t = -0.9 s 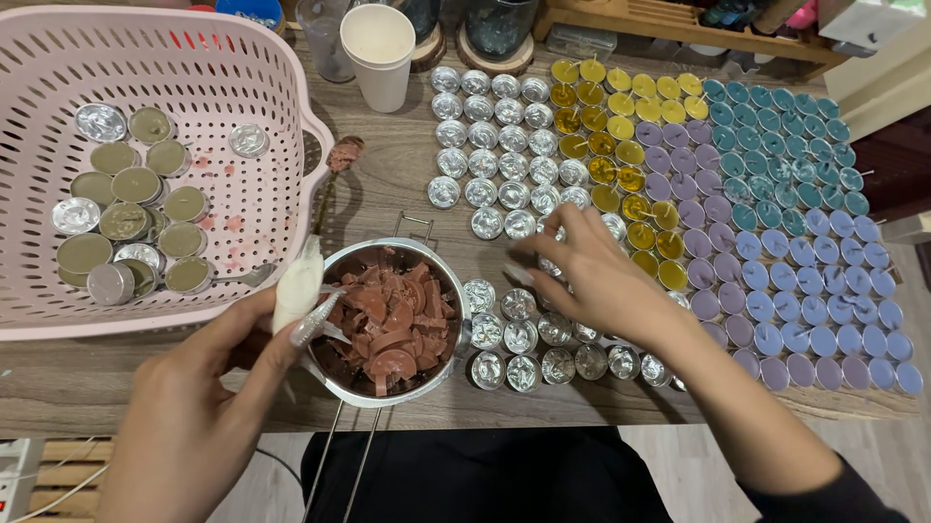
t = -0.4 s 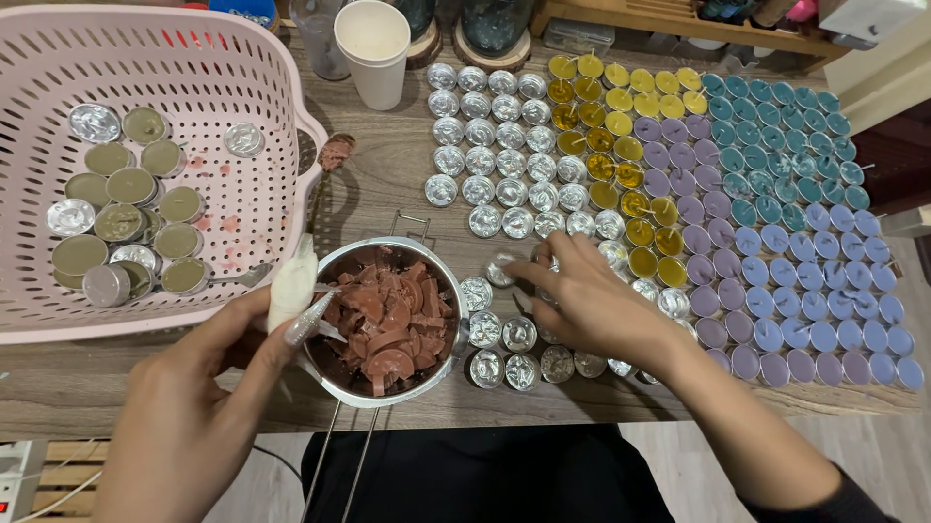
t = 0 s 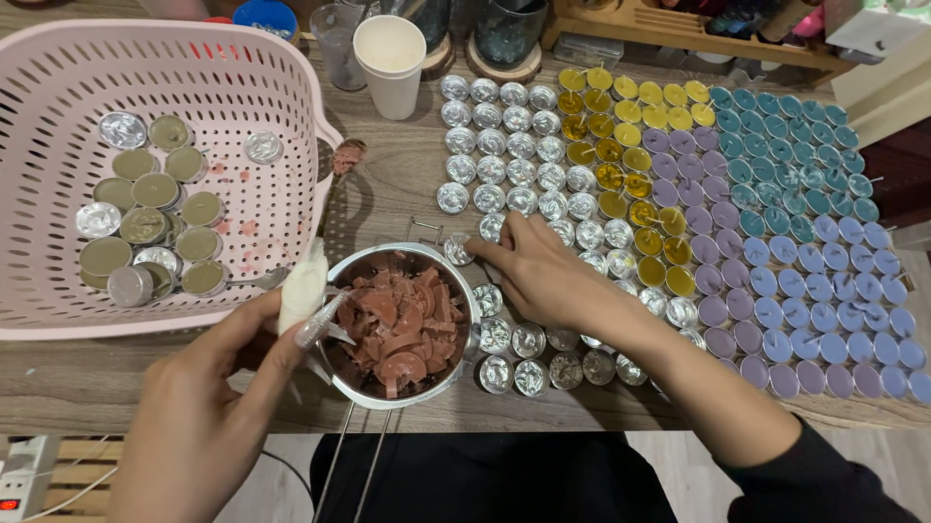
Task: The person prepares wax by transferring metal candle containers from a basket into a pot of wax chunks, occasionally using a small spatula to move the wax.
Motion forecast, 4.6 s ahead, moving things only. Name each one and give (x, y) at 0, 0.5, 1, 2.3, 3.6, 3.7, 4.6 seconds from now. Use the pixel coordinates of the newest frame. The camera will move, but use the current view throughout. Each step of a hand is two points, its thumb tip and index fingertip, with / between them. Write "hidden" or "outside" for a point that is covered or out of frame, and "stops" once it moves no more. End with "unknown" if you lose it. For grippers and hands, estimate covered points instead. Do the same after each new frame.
small spatula with white handle: (313, 250) (314, 249) (305, 254) (277, 245) (277, 245) (277, 244) (289, 251)
empty metal tealight cup: (460, 248) (471, 227) stops
empty metal tealight cup: (486, 301) (486, 301) (486, 301) (486, 301) (486, 301) (486, 301) (503, 263)
empty metal tealight cup: (493, 336) (493, 336) (493, 336) (493, 336) (493, 336) (493, 336) (466, 266)
left hand: (296, 340)/(284, 292) (290, 347)/(282, 298) (286, 350)/(279, 300) (260, 350)/(257, 299) (262, 350)/(259, 300) (261, 348)/(257, 298) (265, 358)/(257, 303)
right hand: (499, 273)/(472, 244) (496, 256)/(476, 220) (445, 258)/(439, 209) (527, 345)/(540, 279) (515, 315)/(522, 264) (520, 317)/(522, 267) (494, 314)/(487, 270)

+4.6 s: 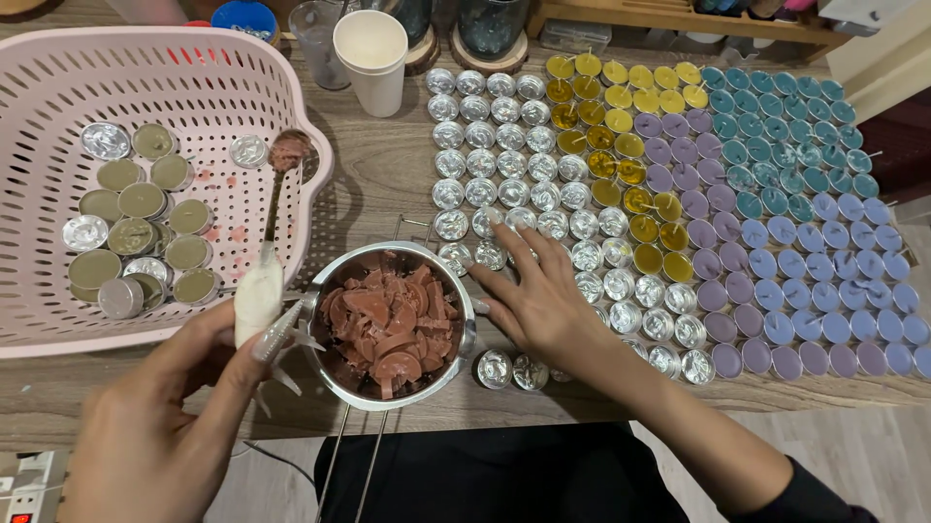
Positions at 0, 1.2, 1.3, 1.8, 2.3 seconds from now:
left hand: (247, 362)/(237, 307) (256, 355)/(258, 308) (257, 356)/(259, 311) (255, 356)/(254, 311) (257, 346)/(256, 300)
right hand: (482, 306)/(474, 262) (535, 366)/(544, 315) (534, 364)/(545, 313) (538, 346)/(549, 300) (554, 404)/(548, 352)

